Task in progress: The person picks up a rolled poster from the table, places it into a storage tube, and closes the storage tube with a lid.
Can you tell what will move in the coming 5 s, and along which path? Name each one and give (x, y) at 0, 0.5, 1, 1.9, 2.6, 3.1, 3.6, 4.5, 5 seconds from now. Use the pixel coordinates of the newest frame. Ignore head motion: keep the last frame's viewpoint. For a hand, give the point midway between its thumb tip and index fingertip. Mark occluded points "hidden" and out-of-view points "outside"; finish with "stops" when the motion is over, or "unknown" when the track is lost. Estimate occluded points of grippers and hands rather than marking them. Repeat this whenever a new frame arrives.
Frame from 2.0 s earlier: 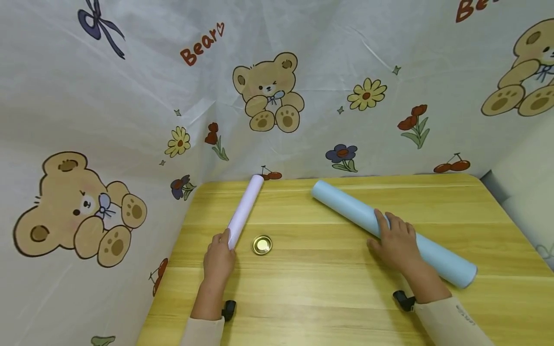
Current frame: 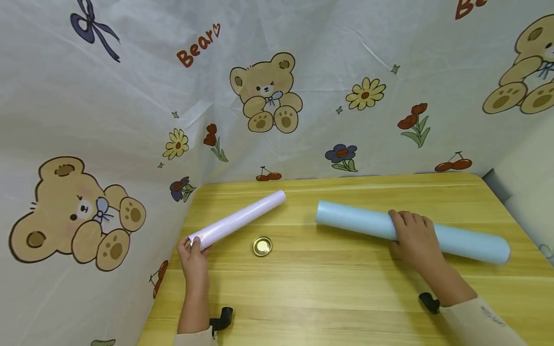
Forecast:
lavender rolled poster: (237, 220) (240, 223) (247, 227) (256, 232) (263, 234) (265, 233) (267, 233) (269, 234) (271, 235)
light blue storage tube: (409, 231) (419, 224) (421, 222) (415, 226) (411, 228) stops
left hand: (195, 237) (190, 236) (193, 233) (202, 232) (210, 231) (213, 230) (214, 229) (220, 233) (225, 235)
right hand: (397, 227) (407, 224) (408, 223) (403, 229) (400, 231) stops

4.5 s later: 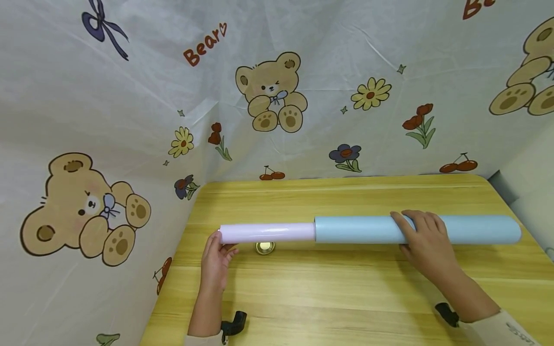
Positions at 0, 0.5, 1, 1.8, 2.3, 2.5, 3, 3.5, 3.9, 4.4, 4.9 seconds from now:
light blue storage tube: (415, 230) (414, 229) (413, 229) (412, 229) (412, 229) (410, 229) (407, 230) (406, 230) stops
left hand: (224, 231) (229, 233) (233, 233) (237, 233) (239, 233) (240, 233) (243, 233) (246, 233) (250, 234) (252, 234) (260, 237)
right hand: (402, 232) (400, 232) (398, 232) (399, 231) (398, 233) (397, 232) (395, 233) (393, 234) stops

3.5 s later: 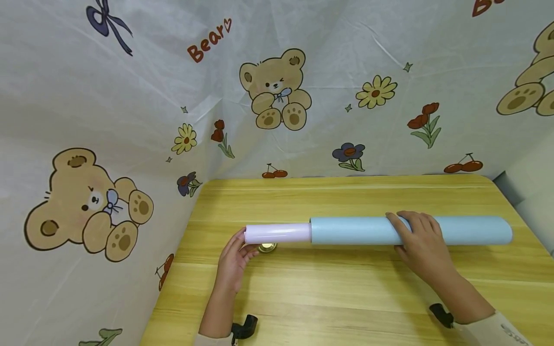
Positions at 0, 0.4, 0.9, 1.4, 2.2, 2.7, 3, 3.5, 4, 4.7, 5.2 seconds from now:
lavender rolled poster: (280, 233) (282, 234) (282, 234) (284, 237) (286, 237) (288, 238) (289, 239) (291, 240) (293, 241) (296, 242) (298, 242)
light blue storage tube: (410, 231) (409, 231) (408, 231) (406, 232) (403, 232) (403, 232) (403, 232) (402, 234) (401, 234) stops
left hand: (248, 232) (252, 233) (254, 232) (262, 235) (270, 237) (274, 238) (277, 239) (283, 240) (290, 242) (296, 243) (296, 244)

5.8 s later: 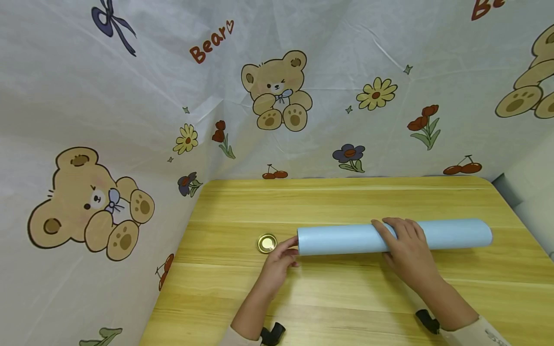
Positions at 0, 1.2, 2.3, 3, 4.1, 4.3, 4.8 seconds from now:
round gold lid: (267, 243) (272, 246) (270, 247) (270, 250) (278, 243) (282, 243) (289, 241)
left hand: (301, 247) (288, 246) (279, 246) (278, 250) (289, 243) (292, 241) (296, 237)

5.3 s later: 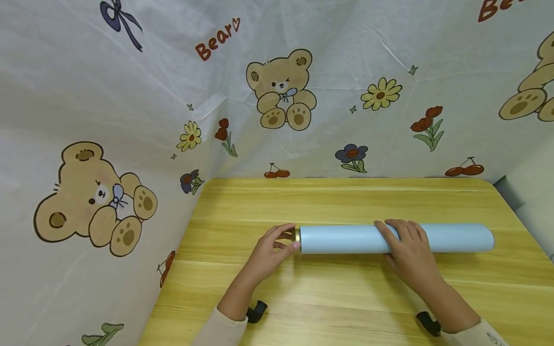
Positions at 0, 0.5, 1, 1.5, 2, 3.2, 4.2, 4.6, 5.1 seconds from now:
light blue storage tube: (397, 238) (392, 241) (385, 245) (378, 250) (373, 254) (345, 237) (333, 236) stops
left hand: (301, 235) (301, 236) (300, 232) (299, 234) (291, 236) (265, 229) (256, 227) (258, 231) (259, 232)
right hand: (386, 241) (381, 244) (376, 248) (368, 252) (361, 254) (419, 225) (414, 229) (409, 230) (405, 233)

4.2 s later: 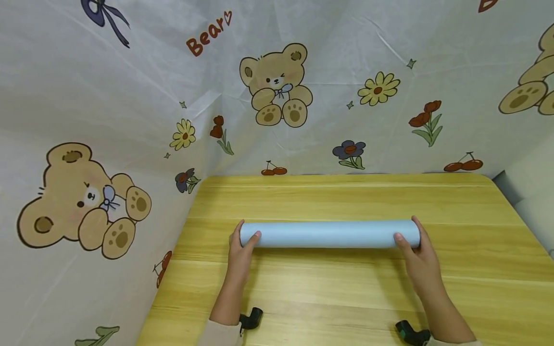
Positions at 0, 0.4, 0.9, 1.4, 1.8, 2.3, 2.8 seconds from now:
right hand: (412, 226) (407, 228) (403, 230) stops

